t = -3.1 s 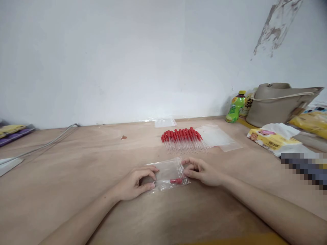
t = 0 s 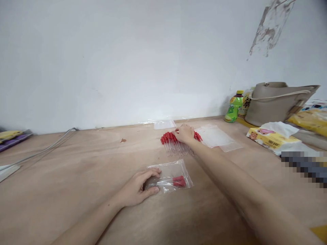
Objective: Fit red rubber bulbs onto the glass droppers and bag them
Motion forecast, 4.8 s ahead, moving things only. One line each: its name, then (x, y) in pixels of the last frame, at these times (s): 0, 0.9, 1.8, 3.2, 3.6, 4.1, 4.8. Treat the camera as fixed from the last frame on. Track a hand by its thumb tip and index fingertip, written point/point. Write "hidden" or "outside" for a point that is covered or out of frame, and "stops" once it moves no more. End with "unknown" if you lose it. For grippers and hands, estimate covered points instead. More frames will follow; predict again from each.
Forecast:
glass dropper with red bulb: hidden (185, 164) (170, 178) stops
glass dropper with red bulb: hidden hidden hidden (188, 159) (175, 172) (171, 172) (171, 174)
left hand: (157, 190)/(160, 179) (157, 189)/(162, 172) (158, 189)/(165, 177) (158, 189)/(164, 172) (158, 189)/(163, 168) unknown
right hand: (173, 131)/(175, 132) (194, 156)/(195, 157) (188, 152)/(187, 154) (193, 152)/(196, 153) (184, 168)/(185, 168) (185, 174)/(184, 169) (186, 184)/(183, 172)

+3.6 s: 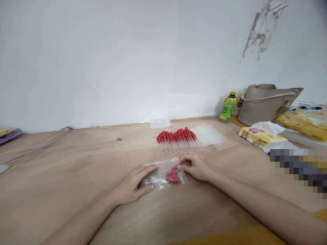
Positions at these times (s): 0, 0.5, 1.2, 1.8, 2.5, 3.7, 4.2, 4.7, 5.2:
clear zip bag: (163, 174) (164, 174) (164, 175) (164, 176) (165, 177) (166, 176) (166, 176) (164, 177) (159, 181)
glass dropper with red bulb: (170, 169) (166, 170) (166, 172) (163, 172) (163, 172) (163, 172) (163, 172) (163, 172) hidden
glass dropper with red bulb: hidden hidden hidden hidden hidden (188, 154) (176, 166) (165, 167) hidden
right hand: (179, 166)/(180, 165) (180, 172)/(179, 167) (180, 181)/(178, 169) unknown

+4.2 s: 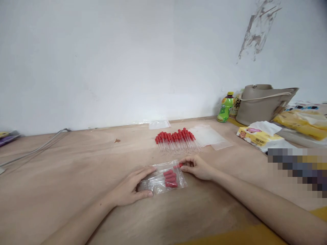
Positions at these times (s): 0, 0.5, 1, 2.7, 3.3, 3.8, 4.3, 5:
clear zip bag: (164, 178) (162, 178) (157, 183) (127, 151) (124, 151) stops
clear zip bag: hidden hidden hidden hidden (153, 171) (153, 182) (163, 181) (164, 182)
glass dropper with red bulb: (174, 167) (163, 168) hidden hidden hidden hidden hidden hidden
left hand: (151, 194)/(156, 169) (151, 194)/(157, 169) (138, 178)/(148, 168) (123, 159)/(126, 153) (152, 181)/(145, 151) (148, 200)/(155, 178) (155, 189)/(159, 173) (155, 194)/(160, 175)
right hand: (180, 169)/(177, 166) (173, 165)/(175, 168) (174, 166)/(176, 173) unknown

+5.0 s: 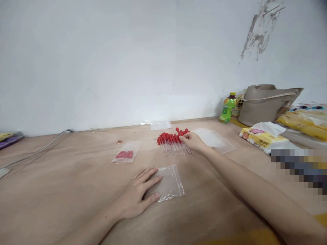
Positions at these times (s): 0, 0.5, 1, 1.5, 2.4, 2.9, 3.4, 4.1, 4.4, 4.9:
glass dropper with red bulb: (182, 139) (192, 158) (182, 178) (174, 181) (172, 187) stops
glass dropper with red bulb: hidden hidden hidden hidden hidden hidden (184, 133) (186, 169) (179, 179) (176, 179)
left hand: (157, 195)/(163, 176) (162, 193)/(166, 172) (163, 194)/(166, 172) (166, 193)/(170, 174) (159, 201)/(167, 182) (159, 195)/(162, 193) (158, 195)/(168, 190) (162, 198)/(166, 175) (163, 198)/(166, 174) (164, 196)/(169, 174)
right hand: (181, 138)/(183, 143) (189, 156)/(195, 147) (190, 182)/(187, 178) (183, 183)/(184, 179) (189, 183)/(185, 185) (188, 137)/(188, 136) (181, 127)/(183, 128) (194, 163)/(196, 163) (188, 179)/(188, 177) (184, 180)/(187, 177)

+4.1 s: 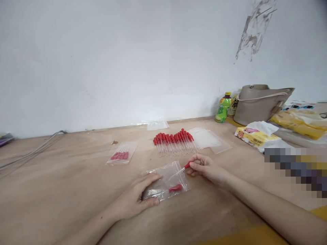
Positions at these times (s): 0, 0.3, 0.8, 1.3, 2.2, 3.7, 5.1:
glass dropper with red bulb: (182, 170) (174, 180) (172, 180) (167, 183) stops
glass dropper with red bulb: hidden hidden hidden hidden (191, 133) (173, 178) (165, 180)
left hand: (157, 200)/(161, 177) (158, 200)/(162, 175) (160, 198)/(165, 175) (159, 197)/(166, 181) (157, 195)/(165, 181) (158, 196)/(164, 176) (157, 193)/(163, 178)
right hand: (189, 163)/(191, 163) (184, 179)/(184, 178) (180, 180)/(183, 178) (187, 166)/(184, 167) (189, 125)/(189, 126) (181, 175)/(182, 176) (189, 132)/(190, 134)

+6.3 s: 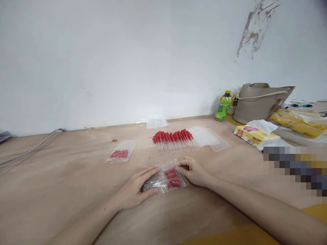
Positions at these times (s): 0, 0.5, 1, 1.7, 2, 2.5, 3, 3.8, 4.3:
glass dropper with red bulb: hidden (190, 134) (191, 135) (178, 163) (170, 168) (165, 167) (164, 167) (161, 171) hidden
right hand: (177, 169)/(176, 172) (186, 132)/(187, 131) (192, 127)/(192, 126) (184, 159)/(187, 158) (180, 165)/(181, 163) (175, 161)/(176, 162) (177, 166)/(173, 164) (178, 161)/(177, 156) (179, 177)/(175, 177)

